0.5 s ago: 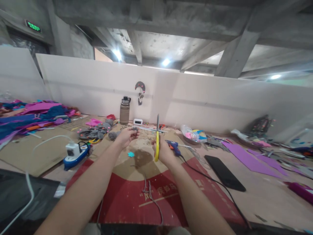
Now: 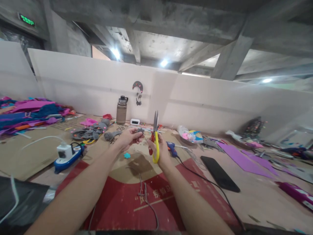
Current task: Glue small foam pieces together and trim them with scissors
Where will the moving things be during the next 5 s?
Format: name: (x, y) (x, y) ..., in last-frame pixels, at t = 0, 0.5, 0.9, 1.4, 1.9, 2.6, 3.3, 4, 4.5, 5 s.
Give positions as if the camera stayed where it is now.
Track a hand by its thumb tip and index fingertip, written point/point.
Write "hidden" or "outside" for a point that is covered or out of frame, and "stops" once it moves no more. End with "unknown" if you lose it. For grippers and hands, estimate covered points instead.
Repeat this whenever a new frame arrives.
scissors with yellow and red handles: (156, 135) (157, 134) (164, 134) (154, 137) (157, 136) (162, 136) (161, 136) (165, 135) (160, 136) (151, 151)
small gray foam flower piece: (140, 131) (146, 136) (144, 133) (137, 130) (146, 135) (151, 136) (147, 135) (144, 130) (144, 135) (144, 136)
left hand: (143, 133)/(142, 133) (151, 138)/(148, 138) (147, 135)/(147, 134) (138, 127)/(140, 127) (149, 139)/(146, 134) (150, 140)/(151, 135) (148, 136)/(147, 134) (143, 132)/(145, 124) (140, 135)/(144, 129) (139, 136)/(143, 130)
right hand: (148, 139)/(151, 133) (150, 138)/(153, 130) (156, 134)/(158, 131) (150, 139)/(153, 132) (150, 138)/(154, 133) (154, 137)/(156, 133) (151, 137)/(154, 132) (156, 134)/(158, 131) (151, 136)/(154, 132) (152, 154)/(153, 149)

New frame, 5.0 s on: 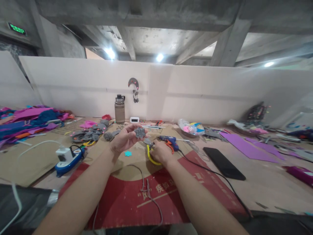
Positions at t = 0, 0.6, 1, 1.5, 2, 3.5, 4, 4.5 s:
left hand: (136, 133)/(140, 127) (137, 132)/(141, 125) (141, 134)/(142, 129) (145, 138)/(146, 132) (143, 134)/(145, 129) (138, 127)/(140, 124) (138, 126)/(142, 126) (143, 130)/(145, 131)
right hand: (153, 150)/(154, 145) (151, 138)/(150, 135) (151, 133)/(149, 132) (151, 136)/(148, 136) (152, 133)/(150, 133) (161, 127)/(158, 134) (155, 130)/(150, 130) (151, 131)/(149, 131)

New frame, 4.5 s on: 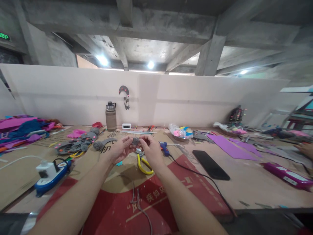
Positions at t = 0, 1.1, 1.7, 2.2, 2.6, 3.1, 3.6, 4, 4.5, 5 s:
scissors with yellow and red handles: (141, 155) (141, 155) (141, 155) (141, 155) (141, 155) (140, 157) (140, 156) (147, 134) (139, 142) (135, 145)
small gray foam flower piece: (136, 142) (135, 141) (134, 139) (136, 139) (138, 140) (129, 138) (119, 134) (116, 131) (122, 133) (122, 134)
left hand: (133, 139)/(135, 140) (132, 141)/(134, 140) (138, 143)/(136, 135) (135, 140)/(135, 134) (138, 142)/(137, 136) (131, 138)/(130, 135) (121, 134)/(118, 130) (118, 131)/(116, 132) (122, 132)/(122, 131) (124, 133)/(124, 131)
right hand: (141, 139)/(139, 139) (152, 135)/(150, 140) (141, 139)/(141, 141) (144, 138)/(144, 142) (142, 139)/(142, 142) (144, 150)/(146, 152) (143, 164)/(146, 154) (144, 142)/(144, 134) (138, 151)/(137, 137) (132, 153)/(135, 141)

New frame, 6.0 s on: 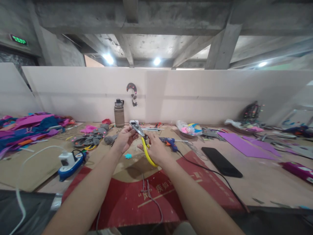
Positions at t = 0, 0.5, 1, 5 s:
scissors with yellow and red handles: (144, 138) (144, 138) (144, 138) (150, 149)

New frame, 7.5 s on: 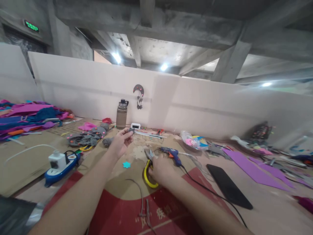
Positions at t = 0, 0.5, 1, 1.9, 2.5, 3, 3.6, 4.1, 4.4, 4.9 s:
scissors with yellow and red handles: (150, 162) (152, 168) (151, 148) (148, 153) (147, 152) (147, 152) (148, 151) (154, 149) stops
small gray foam flower piece: (132, 130) (135, 132) (136, 131) (141, 135) (141, 135) (143, 135) (145, 137) (146, 139) (146, 135) (143, 133)
left hand: (133, 133)/(130, 131) (137, 135)/(134, 133) (137, 133)/(135, 132) (143, 138)/(141, 136) (145, 140)/(143, 136) (148, 141)/(147, 138) (149, 142)/(148, 140) (147, 141)/(147, 137) (146, 138)/(144, 133) (146, 138)/(142, 128)
right hand: (150, 167)/(155, 163) (156, 171)/(160, 168) (157, 157)/(153, 143) (150, 159)/(152, 146) (150, 159)/(153, 145) (150, 158)/(153, 145) (150, 157)/(153, 146) (155, 152)/(156, 143) stops

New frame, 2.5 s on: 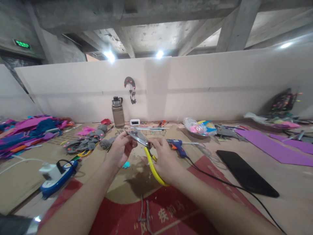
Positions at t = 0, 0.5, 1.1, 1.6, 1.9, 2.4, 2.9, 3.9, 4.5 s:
scissors with yellow and red handles: (148, 148) (148, 148) (149, 147) (155, 144) (153, 145) (153, 144) (152, 145) (149, 147) (149, 147)
small gray foam flower piece: (131, 133) (133, 133) (136, 135) (137, 136) (136, 133) (132, 131) (132, 131) (128, 131) (130, 134)
left hand: (136, 138)/(134, 134) (139, 139)/(138, 136) (141, 139)/(140, 137) (138, 139)/(138, 134) (136, 136)/(134, 130) (136, 136)/(131, 125) (131, 130)/(131, 128) (132, 134)/(130, 132) (134, 138)/(135, 135)
right hand: (145, 157)/(147, 142) (145, 156)/(147, 142) (144, 156)/(147, 143) (148, 149)/(150, 139) (147, 150)/(148, 141) (149, 149)/(150, 140) (150, 150)/(150, 141) (145, 155)/(148, 140) (145, 157)/(148, 142)

